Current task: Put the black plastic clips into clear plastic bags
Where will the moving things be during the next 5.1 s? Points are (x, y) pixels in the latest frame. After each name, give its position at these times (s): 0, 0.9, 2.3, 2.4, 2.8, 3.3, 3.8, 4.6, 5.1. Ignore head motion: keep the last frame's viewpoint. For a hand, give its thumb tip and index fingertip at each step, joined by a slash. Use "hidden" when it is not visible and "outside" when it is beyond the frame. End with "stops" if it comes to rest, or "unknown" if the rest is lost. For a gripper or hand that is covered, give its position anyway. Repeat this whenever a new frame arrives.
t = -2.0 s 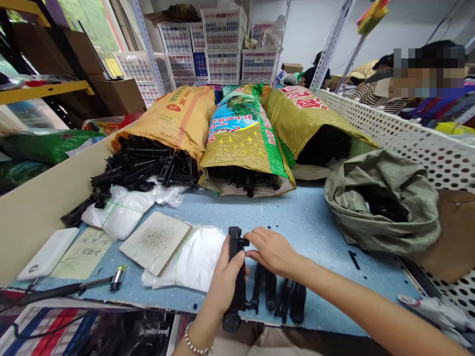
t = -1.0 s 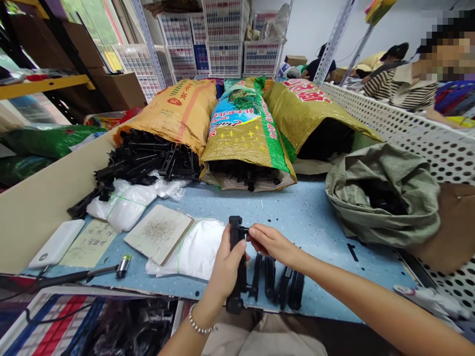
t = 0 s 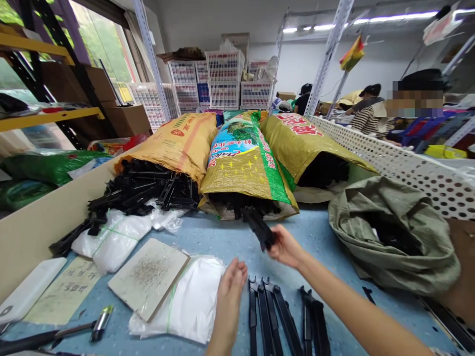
black plastic clip: (315, 324) (315, 324) (315, 324) (315, 324) (315, 324) (315, 317) (327, 319) stops
black plastic clip: (259, 227) (235, 308) (259, 309) stops
black plastic clip: hidden hidden (254, 313) (257, 328) (245, 325) (240, 323) (260, 322) (241, 316) (235, 301)
left hand: (238, 272)/(239, 261) (234, 275)/(240, 278) (257, 293)/(250, 275) (257, 298)/(251, 277) (237, 285)/(242, 288) (231, 292)/(237, 300) (224, 311)/(217, 300) (207, 301)/(204, 301) (201, 296)/(196, 305)
right hand: (266, 232)/(259, 245) (251, 339)/(256, 333) (275, 287)/(269, 281) (268, 285)/(266, 286) outside (316, 312)/(312, 293) outside/(255, 338) (245, 342)/(236, 337) (240, 322)/(233, 324)

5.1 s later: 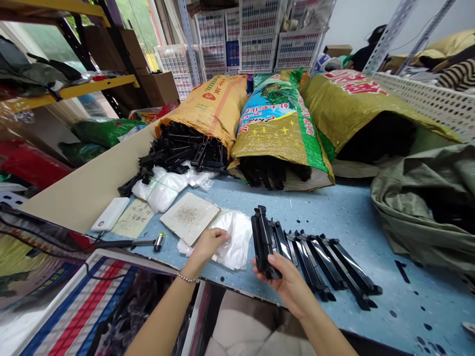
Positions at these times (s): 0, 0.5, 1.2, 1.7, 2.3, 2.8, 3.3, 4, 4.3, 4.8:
black plastic clip: (284, 245) (284, 245) (284, 245) (284, 245) (278, 246) (269, 241) (256, 236) (263, 239) (257, 232) (256, 260)
black plastic clip: (263, 242) (248, 213) (243, 239) (240, 252) (175, 296) hidden hidden hidden hidden hidden
clear plastic bag: (234, 240) (233, 246) (230, 240) (235, 246) (174, 296) hidden hidden hidden hidden hidden
clear plastic bag: hidden hidden hidden hidden (233, 239) (240, 241) (236, 241) (238, 242) (232, 240) (242, 235)
left hand: (232, 237)/(227, 243) (233, 243)/(228, 237) (210, 240)/(219, 224) (228, 281)/(245, 250) (171, 301)/(181, 290) (241, 238)/(240, 246) (238, 240)/(237, 234) (241, 238)/(236, 243) (228, 236)/(224, 239) (229, 249)/(235, 223)
right hand: (268, 256)/(261, 258) (250, 219)/(245, 222) (253, 245)/(237, 254) (248, 256)/(236, 271) (284, 251)/(290, 249) (275, 248)/(272, 239) (255, 243)/(250, 241) (259, 244)/(253, 241) (255, 238)/(254, 241) (261, 266)/(250, 270)

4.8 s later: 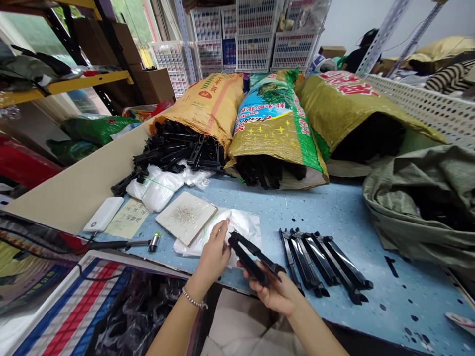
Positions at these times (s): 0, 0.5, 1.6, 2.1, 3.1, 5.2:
black plastic clip: (301, 261) (301, 261) (257, 239) (264, 242) (274, 246) hidden
black plastic clip: (253, 258) (205, 268) hidden hidden hidden hidden
clear plastic bag: (239, 233) (205, 260) hidden hidden hidden hidden
clear plastic bag: hidden (236, 235) (230, 237) (238, 238) (266, 239) hidden
left hand: (226, 247)/(232, 222) (214, 300)/(222, 288) (245, 233)/(246, 242) (252, 241)/(245, 245) (250, 265)/(266, 249) (192, 343)/outside
right hand: (258, 264)/(246, 268) (261, 271)/(253, 263) (257, 249)/(252, 243) (265, 253)/(262, 248) (275, 252)/(271, 259) (205, 349)/(201, 314)

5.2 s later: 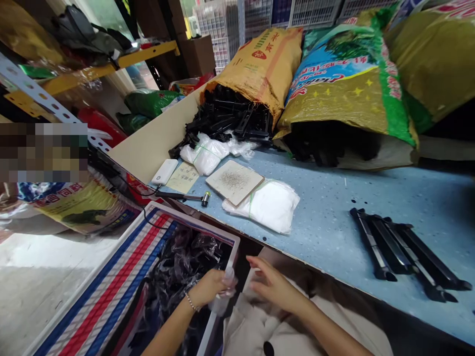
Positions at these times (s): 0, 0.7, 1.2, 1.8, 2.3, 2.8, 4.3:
black plastic clip: (432, 261) (432, 261) (432, 261) (432, 261) (432, 261) (413, 261) (321, 212)
black plastic clip: (384, 244) (384, 244) (379, 226) (373, 257) (351, 228) hidden hidden
clear plastic bag: (225, 290) (304, 232) (333, 214) (367, 212) (357, 216) hidden hidden
left hand: (237, 283)/(233, 293) (293, 223)/(277, 226) (309, 200)/(300, 201) (334, 219)/(344, 201) (355, 260)/(381, 236) unknown
right hand: (251, 289)/(245, 263) (324, 222)/(318, 215) (369, 227)/(364, 231) (402, 260)/(381, 263) (351, 236)/(352, 224) (434, 269)/(429, 264) (322, 221)/(311, 221)

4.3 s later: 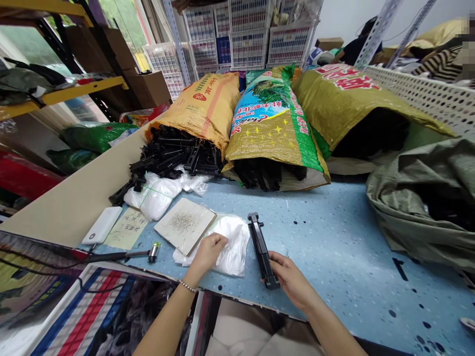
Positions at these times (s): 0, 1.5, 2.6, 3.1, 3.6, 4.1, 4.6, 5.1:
black plastic clip: (262, 251) (242, 217) (238, 251) hidden hidden hidden hidden hidden
black plastic clip: hidden hidden hidden hidden (265, 182) (293, 266) (300, 270) (288, 265)
left hand: (229, 242)/(224, 250) (231, 250)/(223, 246) (232, 286)/(249, 254) unknown
right hand: (264, 261)/(257, 260) (242, 228)/(242, 232) (244, 264)/(240, 269) (258, 253)/(252, 251) (272, 193)/(273, 187) (300, 245)/(294, 239) (305, 251)/(299, 247) (294, 256)/(292, 271)

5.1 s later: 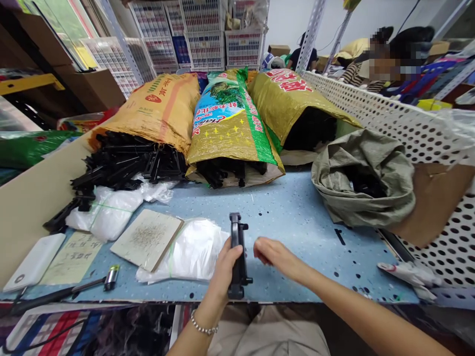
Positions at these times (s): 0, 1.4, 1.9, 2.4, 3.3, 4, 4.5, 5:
black plastic clip: (237, 256) (270, 252) stops
black plastic clip: hidden (229, 230) (218, 232) (249, 254) (249, 250) stops
black plastic clip: hidden hidden hidden hidden (232, 244) (248, 260) (261, 279) (261, 279)
black plastic clip: hidden hidden hidden hidden hidden hidden (242, 206) (241, 264)
left hand: (243, 246)/(246, 244) (238, 227)/(236, 217) (226, 221)/(226, 213) (244, 248)/(241, 235) (240, 232)/(240, 232) (247, 254)/(237, 239) (230, 225)/(226, 216) unknown
right hand: (254, 246)/(254, 260) (253, 218)/(252, 219) (241, 259)/(245, 260) (247, 169)/(250, 166) (246, 220)/(248, 237) (227, 174)/(228, 172) (255, 202)/(247, 216) (247, 226)/(245, 231)

